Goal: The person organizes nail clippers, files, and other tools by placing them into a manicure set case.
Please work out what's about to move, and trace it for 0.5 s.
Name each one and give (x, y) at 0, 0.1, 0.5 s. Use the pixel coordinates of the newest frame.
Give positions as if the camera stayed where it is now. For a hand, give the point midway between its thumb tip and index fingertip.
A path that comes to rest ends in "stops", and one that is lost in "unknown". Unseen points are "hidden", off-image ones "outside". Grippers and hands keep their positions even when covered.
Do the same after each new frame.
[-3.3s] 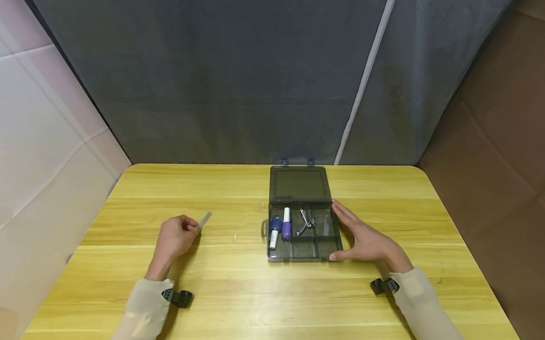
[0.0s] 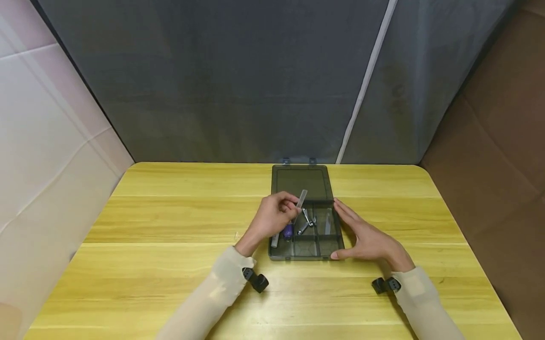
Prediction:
translucent glass nail file: (300, 203) (303, 203) (314, 208)
left hand: (287, 207) (290, 207) (303, 211)

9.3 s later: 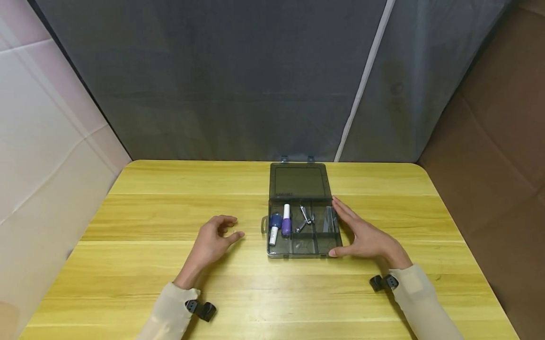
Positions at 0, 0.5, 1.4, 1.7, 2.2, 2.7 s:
small clear nail tip: hidden hidden (237, 235) (242, 232) (254, 230) (270, 226)
left hand: (228, 226) (224, 234) (226, 234) (231, 230) (243, 229) (257, 226)

